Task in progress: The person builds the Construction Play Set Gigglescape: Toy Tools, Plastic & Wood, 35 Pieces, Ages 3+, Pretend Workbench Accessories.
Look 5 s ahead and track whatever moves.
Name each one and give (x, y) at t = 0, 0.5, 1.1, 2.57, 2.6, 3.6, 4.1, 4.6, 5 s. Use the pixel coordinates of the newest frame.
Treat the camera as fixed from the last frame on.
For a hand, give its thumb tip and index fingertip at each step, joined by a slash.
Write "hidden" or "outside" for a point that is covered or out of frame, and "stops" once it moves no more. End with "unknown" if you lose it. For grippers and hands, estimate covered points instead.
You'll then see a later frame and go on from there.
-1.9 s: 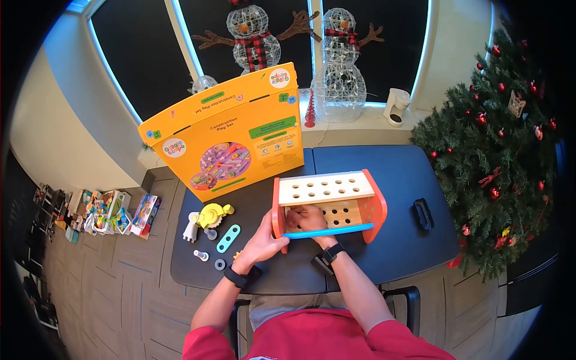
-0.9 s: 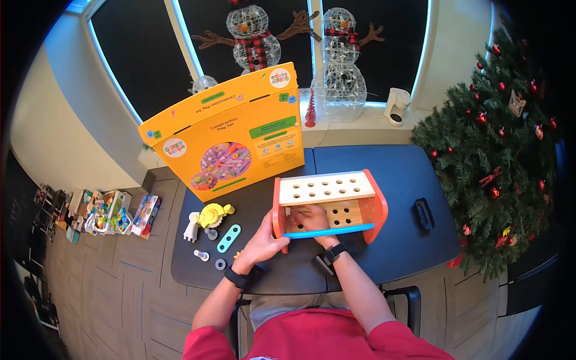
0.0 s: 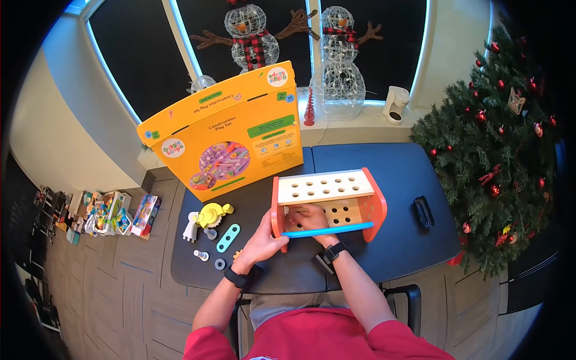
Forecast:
wooden toy workbench with orange sides: (328, 205) (327, 205) (328, 205) (328, 206) (328, 206) (328, 207) (328, 214) (324, 214) (320, 218)
left hand: (285, 236)/(281, 204) (286, 236)/(281, 204) (285, 236)/(281, 207) (276, 209)/(277, 207) (276, 209)/(277, 207) (278, 209)/(275, 207) (280, 210)/(277, 208) (276, 210)/(275, 207) (247, 209)/(248, 203)
right hand: (291, 210)/(287, 205) (290, 210)/(288, 204) (287, 211)/(287, 206) (286, 208)/(288, 204) (286, 208)/(288, 204) (295, 222)/(290, 209) (298, 253)/(286, 236) (318, 272)/(307, 263) (370, 255)/(367, 251)

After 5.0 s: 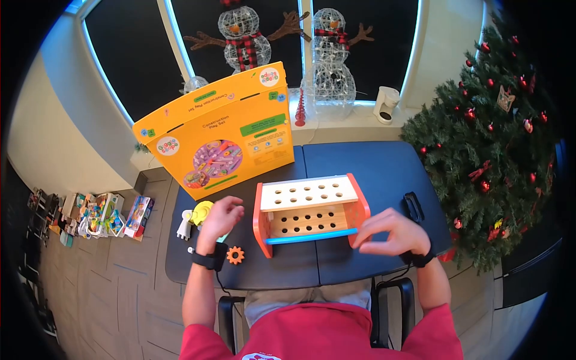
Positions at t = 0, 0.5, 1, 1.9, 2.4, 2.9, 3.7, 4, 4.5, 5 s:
gray toy bolt: (204, 231) (204, 231) (204, 231) (303, 189) (325, 171) (322, 178) (321, 185) stops
gray round toy nut: (212, 260) (212, 260) (212, 260) (212, 260) (212, 260) (212, 260) (212, 260) (215, 261) (244, 255) (292, 243)
left hand: (240, 206)/(241, 201) (194, 217)/(191, 213) (202, 228)/(198, 223) (289, 199)/(288, 185) (279, 212)/(278, 191) (266, 221)/(267, 207) (210, 247)/(210, 239) (213, 258)/(215, 251) (209, 252)/(207, 248) (288, 247)/(292, 232)
right hand: (361, 246)/(358, 243) (404, 197)/(407, 200) (409, 192)/(407, 187) (323, 191)/(316, 176) (336, 165)/(329, 158) (330, 169)/(320, 168) (330, 184)/(319, 178) stops

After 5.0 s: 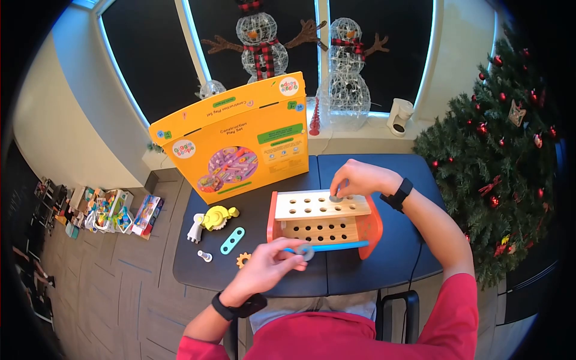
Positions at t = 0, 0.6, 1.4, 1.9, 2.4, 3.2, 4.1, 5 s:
gray round toy nut: (305, 252) (335, 227) hidden hidden hidden hidden hidden hidden
left hand: (301, 256)/(306, 241) (331, 223)/(334, 223) (326, 208)/(332, 202) (324, 207)/(330, 204) (321, 205)/(329, 201) (312, 204)/(318, 200) (317, 205)/(323, 202) (329, 209)/(331, 202)

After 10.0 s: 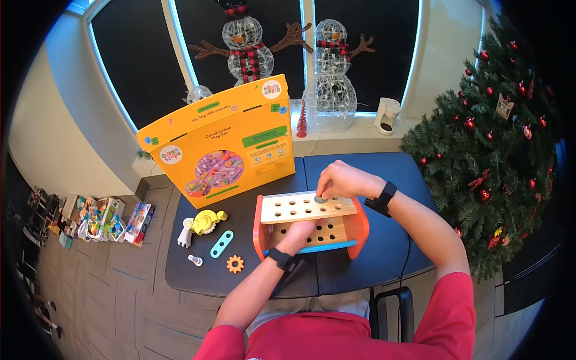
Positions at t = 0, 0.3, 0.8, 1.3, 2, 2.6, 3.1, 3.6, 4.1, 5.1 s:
gray toy bolt: (320, 199) (320, 199) (321, 199) (321, 199) (321, 198) (321, 198) (321, 198) (328, 199) (331, 234) (329, 243)
left hand: (321, 212)/(322, 205) (321, 211)/(323, 206) (318, 206)/(322, 200) (322, 210)/(324, 205) (246, 207)/(251, 207) (254, 205)/(260, 213) (256, 205)/(262, 210) (259, 213)/(262, 206) (264, 247)/(263, 227) (224, 235)/(219, 225)
right hand: (325, 194)/(319, 191) (325, 194)/(319, 191) (325, 195)/(319, 191) (326, 194)/(320, 191) (354, 186)/(355, 182) (361, 200)/(354, 207) (360, 198)/(353, 205) (365, 208)/(360, 199) (365, 235)/(362, 212) (400, 217)/(402, 209)

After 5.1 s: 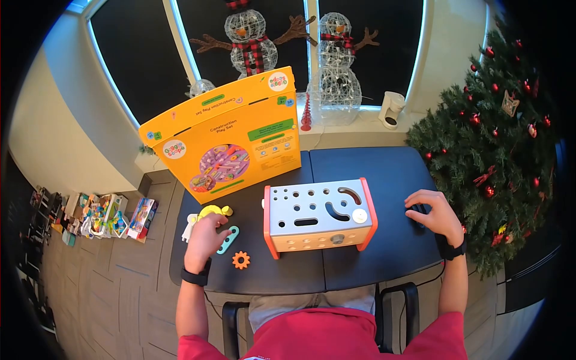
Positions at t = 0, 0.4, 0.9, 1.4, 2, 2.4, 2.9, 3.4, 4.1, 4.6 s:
teal three-hole strip: (229, 239) (230, 236) (231, 217) (298, 221) stops
yellow toy circular saw: (208, 214) (208, 214) (208, 214) (208, 214) (208, 214) (208, 214) (208, 214) (207, 218) (198, 209) (198, 173)
left hand: (230, 231)/(225, 220) (228, 247)/(226, 236) (225, 229)/(227, 213) (286, 230)/(295, 208) (288, 230)/(296, 202) (285, 234)/(290, 206) (192, 201)/(188, 186) (190, 229)/(180, 223) (188, 221)/(181, 221) (193, 182)/(193, 167)
right hand: (408, 213)/(410, 204) (390, 234)/(391, 227) (357, 236)/(362, 232) (321, 233)/(323, 218) (320, 230)/(320, 222) (319, 229)/(321, 222) (320, 228)/(320, 221) (321, 230)/(321, 217) (367, 208)/(369, 198) (371, 207)/(371, 193)

